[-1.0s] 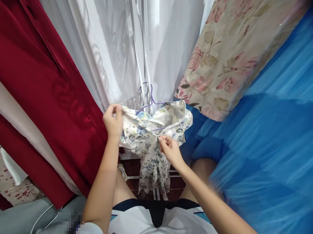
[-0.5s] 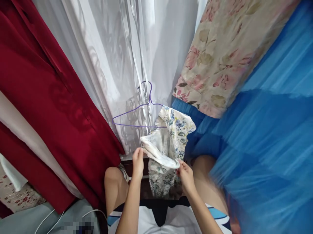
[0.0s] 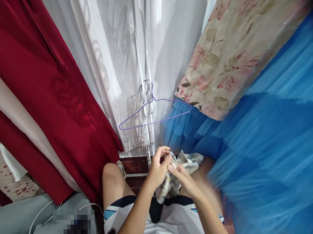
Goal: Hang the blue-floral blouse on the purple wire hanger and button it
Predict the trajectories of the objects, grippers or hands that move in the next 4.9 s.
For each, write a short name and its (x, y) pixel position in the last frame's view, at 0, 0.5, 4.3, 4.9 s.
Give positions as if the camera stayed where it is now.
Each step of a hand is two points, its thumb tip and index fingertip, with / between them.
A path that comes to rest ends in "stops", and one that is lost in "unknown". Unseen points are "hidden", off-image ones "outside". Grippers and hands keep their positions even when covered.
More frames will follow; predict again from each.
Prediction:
white blouse with blue floral print: (172, 174) (166, 165) (141, 149) (144, 145)
purple wire hanger: (155, 109) (155, 109) hidden (138, 112)
left hand: (170, 156)/(172, 152) (129, 161)/(130, 164) unknown
right hand: (170, 166)/(165, 167) (176, 144)/(173, 139) (157, 166)/(156, 164) (149, 169)/(153, 179)

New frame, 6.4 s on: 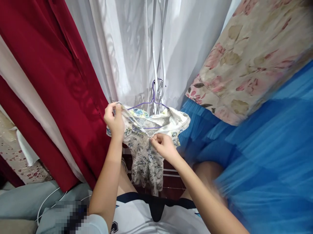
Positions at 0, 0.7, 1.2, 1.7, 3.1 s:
white blouse with blue floral print: (148, 140) (165, 174) (200, 174) (187, 138) (161, 146)
left hand: (119, 106)/(120, 106) (160, 154)/(164, 157) (173, 173)/(167, 180) (184, 152)/(175, 135) (128, 107)/(128, 100)
right hand: (151, 139)/(155, 144) (159, 181)/(158, 163) (205, 141)/(205, 143) (187, 107)/(187, 107) unknown

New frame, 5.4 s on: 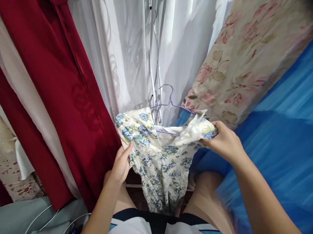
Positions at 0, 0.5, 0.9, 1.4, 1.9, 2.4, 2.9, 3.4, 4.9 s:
white blouse with blue floral print: (161, 156) (156, 162) (158, 159) (157, 158) (167, 154) (160, 153) (166, 158) (164, 148) (202, 197)
purple wire hanger: (170, 112) (162, 117) (163, 118) (164, 120) stops
left hand: (132, 144)/(133, 137) (132, 150)/(130, 144) unknown
right hand: (199, 138)/(208, 129) (197, 140)/(197, 126) (165, 161)/(165, 170) (157, 164)/(158, 170) (165, 181)/(169, 189) (171, 145)/(172, 151) (169, 133)/(172, 139) (162, 149)/(165, 154) (207, 169)/(202, 167)

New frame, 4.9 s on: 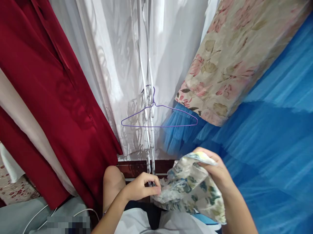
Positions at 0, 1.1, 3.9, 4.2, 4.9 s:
white blouse with blue floral print: (191, 187) (149, 157) (165, 180) (160, 174) (149, 161)
purple wire hanger: (157, 114) (157, 114) (142, 120) (142, 119) (141, 117)
left hand: (164, 189)/(161, 194) (119, 137)/(121, 135) (148, 138)/(141, 121) unknown
right hand: (195, 161)/(191, 159) (172, 130)/(166, 128) (201, 219)/(188, 199) (206, 221)/(177, 187) (170, 205)/(162, 193)

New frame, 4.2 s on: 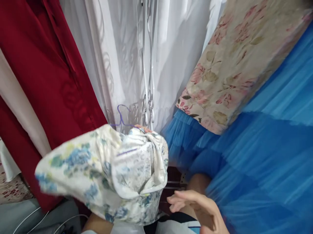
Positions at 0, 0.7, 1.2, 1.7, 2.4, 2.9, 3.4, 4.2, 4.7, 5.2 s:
white blouse with blue floral print: (157, 180) (147, 166) (142, 160) (144, 151) (146, 157) (142, 150) (153, 156) (173, 194) (159, 162) (147, 154)
right hand: (203, 232)/(174, 195) (167, 214)/(158, 201) (148, 176)/(149, 186) (150, 171)/(150, 179) (148, 130)/(148, 134) (149, 149)/(152, 155) (156, 164)/(157, 169) (176, 182)/(177, 179) (171, 125)/(169, 123) (167, 128)/(162, 123)

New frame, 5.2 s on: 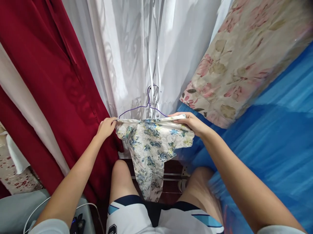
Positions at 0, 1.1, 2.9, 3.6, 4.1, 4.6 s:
white blouse with blue floral print: (153, 148) (151, 154) hidden hidden (161, 150) (162, 144)
purple wire hanger: (149, 111) (150, 112) hidden hidden (161, 114) (161, 114)
left hand: (116, 123)/(119, 122) (128, 116)/(127, 116) unknown
right hand: (175, 123)/(169, 118) (188, 122)/(185, 123) (185, 189)/(172, 182) (170, 189)/(162, 186) (161, 162)/(162, 168) (164, 171)/(167, 179)

